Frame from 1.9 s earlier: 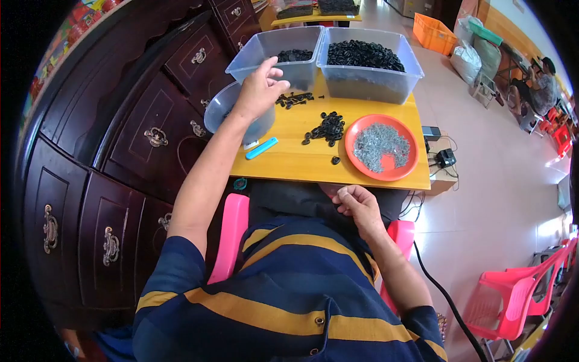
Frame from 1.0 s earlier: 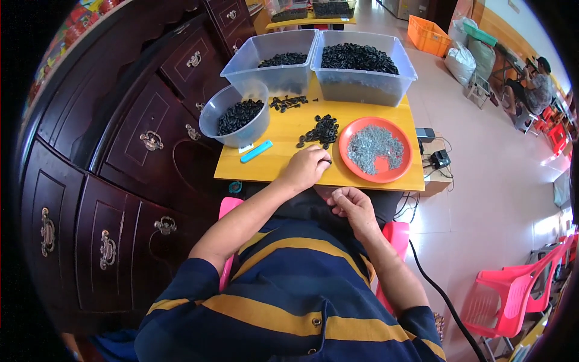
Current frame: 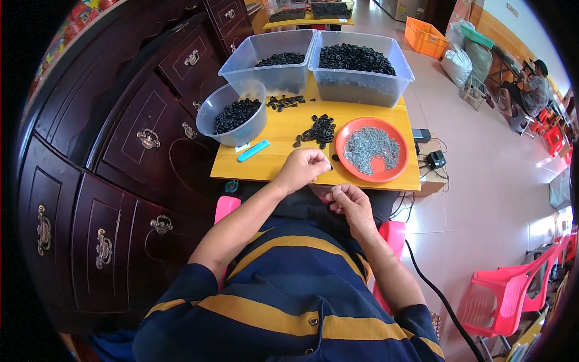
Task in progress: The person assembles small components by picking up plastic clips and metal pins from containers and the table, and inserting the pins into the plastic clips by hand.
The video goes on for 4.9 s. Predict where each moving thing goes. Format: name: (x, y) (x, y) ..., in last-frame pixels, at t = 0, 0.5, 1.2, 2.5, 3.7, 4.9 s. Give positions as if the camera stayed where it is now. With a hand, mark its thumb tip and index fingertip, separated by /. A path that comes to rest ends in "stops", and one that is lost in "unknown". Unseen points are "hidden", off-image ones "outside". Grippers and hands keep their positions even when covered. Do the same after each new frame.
left hand: (327, 164)/(325, 167) (340, 177)/(340, 178) (346, 174)/(352, 169) (337, 170)/(338, 172) (332, 187)/(332, 186) (329, 190)/(331, 184)
right hand: (336, 192)/(332, 194) (342, 191)/(344, 191) (327, 209)/(332, 210) (336, 195)/(337, 189) stops

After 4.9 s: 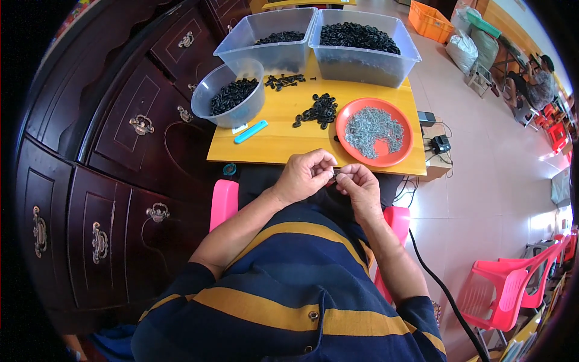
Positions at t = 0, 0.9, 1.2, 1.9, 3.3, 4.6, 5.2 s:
black oval plastic clip half: (336, 138) (336, 138) (336, 138) (336, 144) hidden (327, 168) (329, 170)
left hand: (331, 173)/(333, 167) (327, 145)/(330, 139) (335, 137)/(339, 133) (334, 146)/(330, 142) (323, 163)/(326, 161) (326, 174)/(331, 163) (328, 178)/(333, 166)

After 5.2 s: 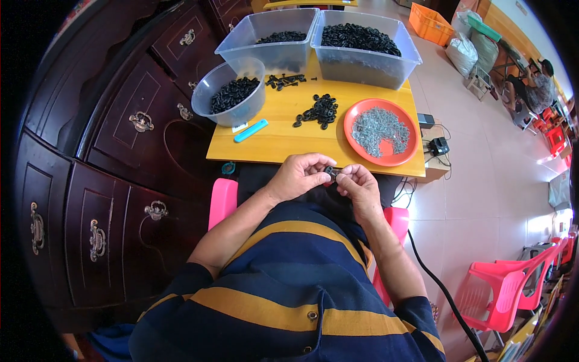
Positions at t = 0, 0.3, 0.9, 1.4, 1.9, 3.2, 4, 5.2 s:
left hand: (328, 178)/(333, 166) (329, 179)/(334, 168) (331, 184)/(336, 174) (340, 190)/(343, 171) (341, 180)/(342, 167) (338, 182)/(338, 171) (296, 123)/(302, 118) (316, 128)/(319, 121)
right hand: (340, 176)/(344, 173) (340, 176)/(343, 175) (337, 180)/(341, 178) (340, 174)/(345, 175) (349, 170)/(350, 172) (344, 172)/(350, 172) (333, 181)/(335, 180) (331, 183)/(332, 182)

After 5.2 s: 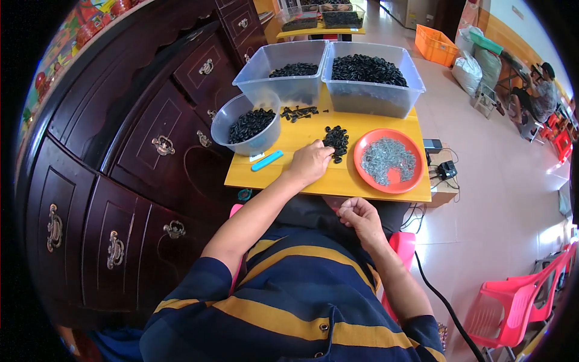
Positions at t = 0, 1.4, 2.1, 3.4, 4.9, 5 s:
left hand: (329, 158)/(332, 151) (352, 193)/(350, 194) (359, 178)/(365, 173) (362, 189)/(363, 186) (348, 192)/(349, 195) (348, 192)/(349, 195)
right hand: (342, 210)/(344, 209) (360, 194)/(357, 196) (357, 195)/(354, 201) (358, 196)/(355, 200) stops

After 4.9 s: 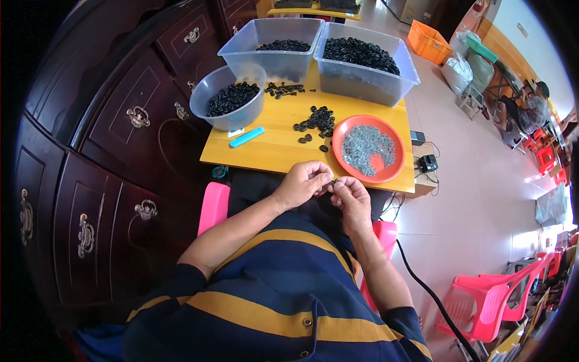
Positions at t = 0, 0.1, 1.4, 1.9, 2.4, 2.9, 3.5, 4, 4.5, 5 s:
black plastic clip half: (334, 184) (334, 184) (333, 184) (333, 185) (332, 185) (333, 183) (341, 180) (349, 178) (348, 178) (333, 183)
small metal pin: (333, 181) (333, 181) (333, 182) (333, 182) (332, 181) (331, 181) (341, 176) (348, 174) (347, 175) (331, 181)
black oval plastic clip half: (324, 148) (324, 148) (324, 148) (324, 148) (324, 148) (324, 149) (332, 181) (328, 182) (324, 183) (320, 184)
left hand: (331, 176)/(332, 179) (331, 176)/(332, 180) (330, 179)/(330, 182) (329, 181)/(329, 184) (329, 182)/(329, 183) (320, 154)/(324, 146) (328, 177)/(331, 178) (350, 219)/(351, 214) (332, 202)/(336, 194) (317, 190)/(325, 179)
right hand: (339, 183)/(339, 181) (338, 184)/(338, 181) (336, 185)/(336, 183) (336, 186)/(336, 184) (333, 187)/(335, 185) (336, 184)/(336, 182) (345, 181)/(344, 180) (352, 179)/(351, 179) (352, 180)/(351, 180) (338, 185)/(338, 184)

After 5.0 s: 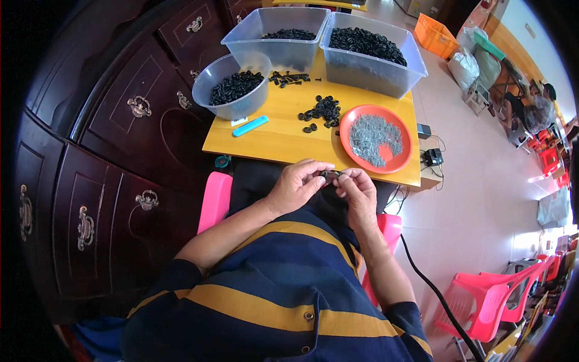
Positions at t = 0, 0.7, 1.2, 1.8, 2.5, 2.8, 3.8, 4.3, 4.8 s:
black plastic clip half: (338, 174) (343, 174) (353, 171) (355, 168) (337, 175) (335, 175) stops
small metal pin: (336, 172) (339, 172) (353, 167) (354, 165) (334, 172) (332, 172) hidden hidden hidden
left hand: (321, 180)/(330, 170) (329, 187)/(331, 180) (350, 213)/(347, 206) (347, 217)/(349, 210) (326, 179)/(332, 171) (323, 180)/(328, 171) (324, 181)/(331, 173) stops
right hand: (343, 176)/(343, 175) (347, 174)/(346, 174) (357, 172)/(356, 171) (360, 171)/(359, 171) (344, 177)/(343, 175) (341, 179)/(340, 177) (340, 182)/(339, 179) stops

